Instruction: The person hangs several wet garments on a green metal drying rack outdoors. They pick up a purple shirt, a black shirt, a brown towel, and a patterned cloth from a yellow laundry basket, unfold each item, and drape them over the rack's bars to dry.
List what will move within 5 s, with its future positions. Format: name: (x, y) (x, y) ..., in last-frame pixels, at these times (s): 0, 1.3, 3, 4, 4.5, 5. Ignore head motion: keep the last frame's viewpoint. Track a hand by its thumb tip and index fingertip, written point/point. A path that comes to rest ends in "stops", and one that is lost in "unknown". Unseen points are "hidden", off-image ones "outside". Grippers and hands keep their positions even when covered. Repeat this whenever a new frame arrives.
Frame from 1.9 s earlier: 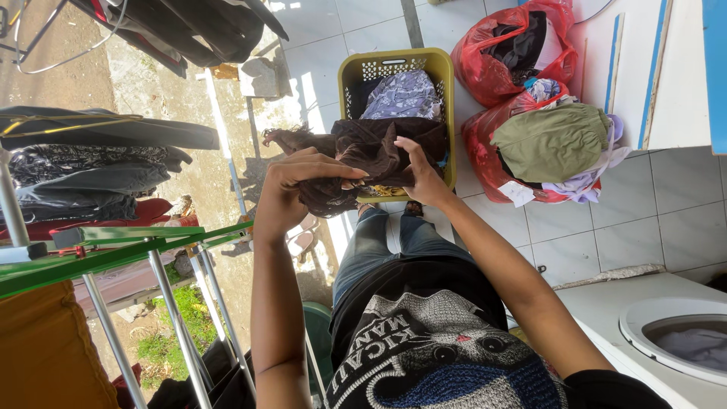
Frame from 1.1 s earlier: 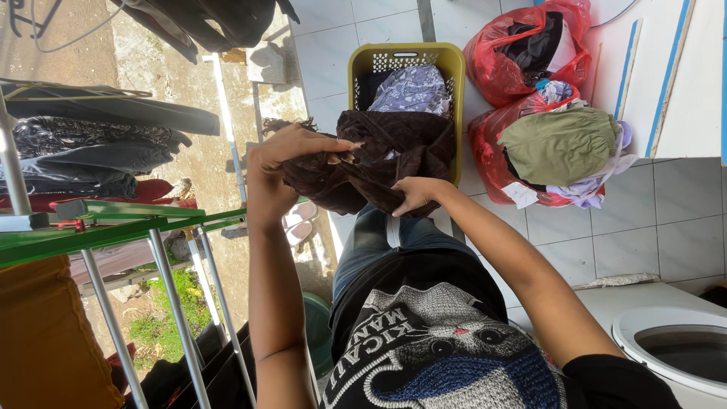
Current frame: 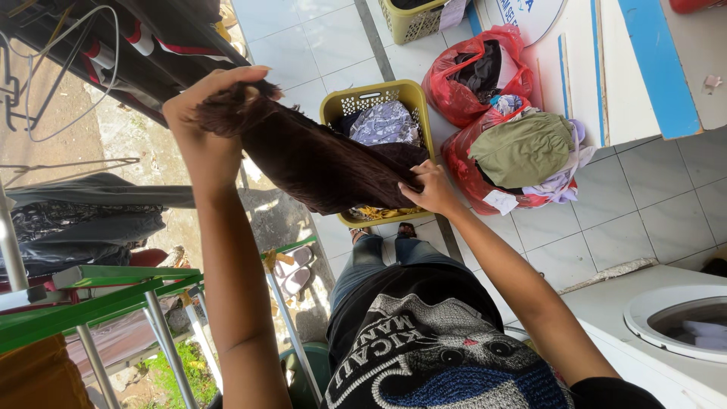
brown fringed cloth: (324, 162) (311, 186) outside outside outside outside
left hand: (250, 93)/(258, 71) (147, 152)/(134, 133) outside outside outside outside
right hand: (401, 189)/(409, 190) (449, 153)/(451, 144) outside outside outside outside

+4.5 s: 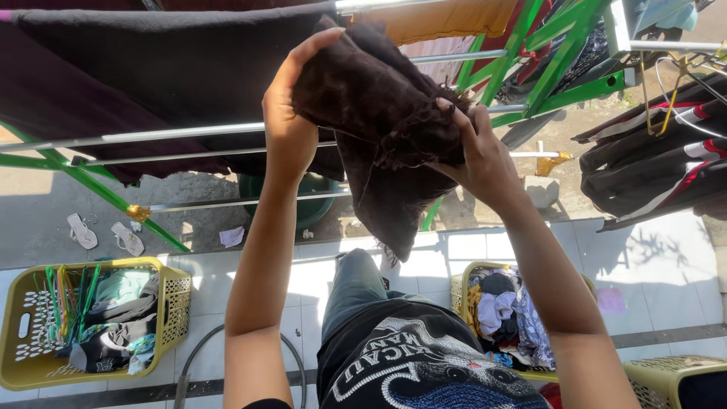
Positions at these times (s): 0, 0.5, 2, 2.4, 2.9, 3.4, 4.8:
brown fringed cloth: (386, 125) (443, 19) (424, 39) (424, 49) (439, 29) (431, 43) (432, 35)
left hand: (333, 82)/(329, 41) outside outside (371, 39)/(370, 42) outside/(355, 4) (344, 1)/(349, 8) (344, 3)/(349, 13)
right hand: (439, 158)/(454, 101) outside outside (472, 41)/(487, 35) outside (518, 7)/outside outside

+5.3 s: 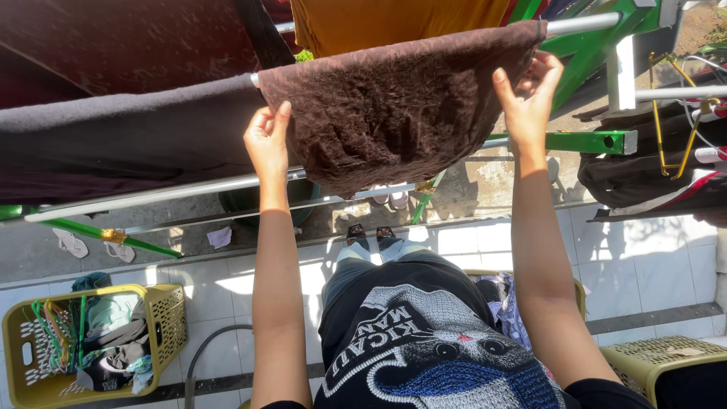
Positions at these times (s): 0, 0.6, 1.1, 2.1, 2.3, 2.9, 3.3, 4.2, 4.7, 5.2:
brown fringed cloth: (392, 108) (394, 122) (391, 115) (396, 102) (394, 96) (396, 86) (393, 95) (397, 99) (377, 99) (354, 104)
left hand: (291, 110)/(292, 115) (331, 212)/(331, 209) (346, 160)/(324, 124) (334, 153)/(317, 140) (334, 147)/(312, 131) (338, 102)/(318, 84) (339, 137)/(321, 131) (318, 125)/(290, 104) (258, 91)/(256, 91) (221, 86)/(218, 81)
right hand: (497, 77)/(527, 59) (455, 180)/(457, 175) (441, 134)/(463, 109) (470, 126)/(476, 110) (463, 128)/(485, 107) (448, 95)/(478, 65) (442, 110)/(459, 97) (482, 100)/(508, 74) (510, 55)/(509, 62) (475, 59)/(477, 58)

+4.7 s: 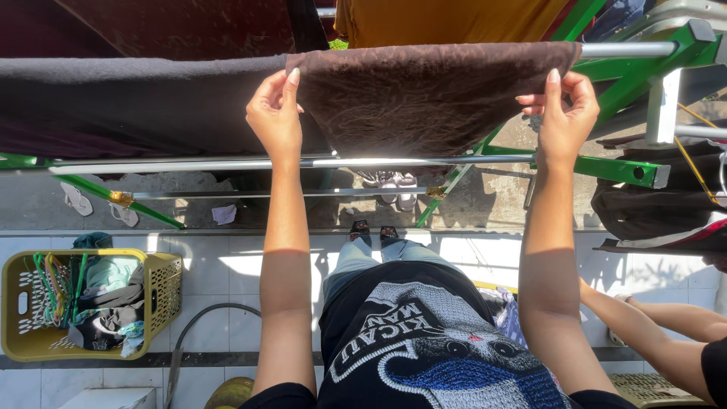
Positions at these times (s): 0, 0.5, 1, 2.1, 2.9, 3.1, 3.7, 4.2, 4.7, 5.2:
brown fringed cloth: (415, 97) (395, 100) (392, 100) (407, 104) (376, 103) (379, 105) (362, 108) (364, 108) (374, 103) (380, 103)
left hand: (298, 72)/(294, 71) (262, 62)/(258, 56) (252, 59)/(246, 57) (280, 72)/(273, 42) (337, 138)/(293, 112) (363, 140)/(337, 118) (396, 132)/(398, 122) (423, 126)/(410, 102) (310, 125)/(268, 109) (265, 89)/(258, 99)
right hand: (557, 70)/(554, 77) (521, 69)/(523, 69) (534, 56)/(538, 54) (527, 47)/(549, 59) (412, 165)/(413, 157) (407, 174)/(416, 170) (437, 113)/(452, 88) (463, 131)/(467, 100) (472, 105)/(499, 74) (516, 69)/(516, 68)

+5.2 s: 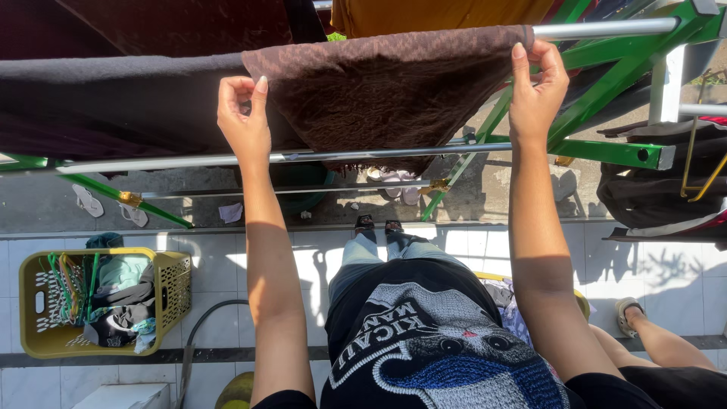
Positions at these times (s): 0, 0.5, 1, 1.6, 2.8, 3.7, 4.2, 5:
brown fringed cloth: (381, 93) outside stops
purple patterned garment: (529, 328) (529, 328) (529, 328) (529, 328) (529, 328) (487, 330) (477, 349) outside
left hand: (263, 79)/(257, 89) (323, 117)/(265, 84) (517, 259)/(542, 219) (480, 357)/(505, 327) (430, 307)/(435, 302) (411, 319)/(410, 314) (404, 344)/(409, 333) outside
right hand: (515, 49)/(516, 49) (479, 122)/(497, 108) (527, 265)/(567, 263) (505, 378)/(526, 380) (437, 354)/(449, 359) (464, 348)/(468, 342) (438, 392)/(440, 385) outside

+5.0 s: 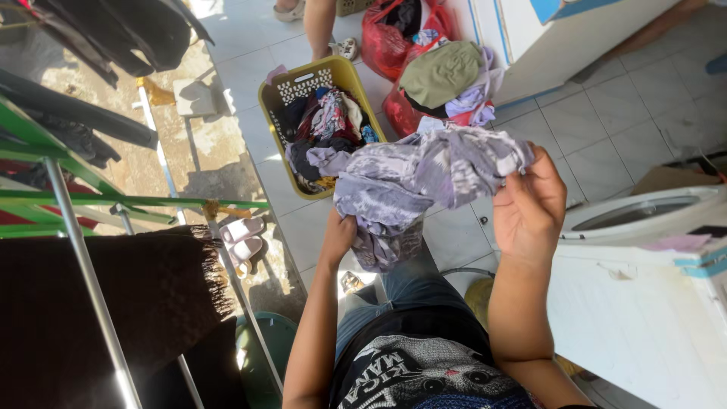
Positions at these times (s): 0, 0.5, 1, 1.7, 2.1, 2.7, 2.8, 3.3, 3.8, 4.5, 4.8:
purple patterned garment: (415, 182) (546, 231) (568, 247) (594, 241) (610, 254) (606, 267) (605, 266) (589, 256) (559, 247) (586, 250) (586, 252)
left hand: (352, 210)/(362, 202) (413, 212)/(413, 180) (417, 197)/(417, 165) (433, 200)/(439, 169) (441, 210)/(454, 171) (446, 221)/(459, 185) (449, 218)/(460, 185) (443, 209)/(449, 179) (436, 208)/(433, 170) (440, 232)/(447, 177) (440, 239)/(451, 181)
right hand: (508, 176)/(512, 152) (582, 210)/(584, 207) (640, 210)/(639, 203) (607, 216)/(622, 204) (611, 219)/(622, 219) (595, 226)/(627, 214) (593, 228)/(629, 208) (554, 249)/(609, 200) (553, 236)/(563, 222) (564, 234)/(575, 208) (559, 238)/(569, 210)

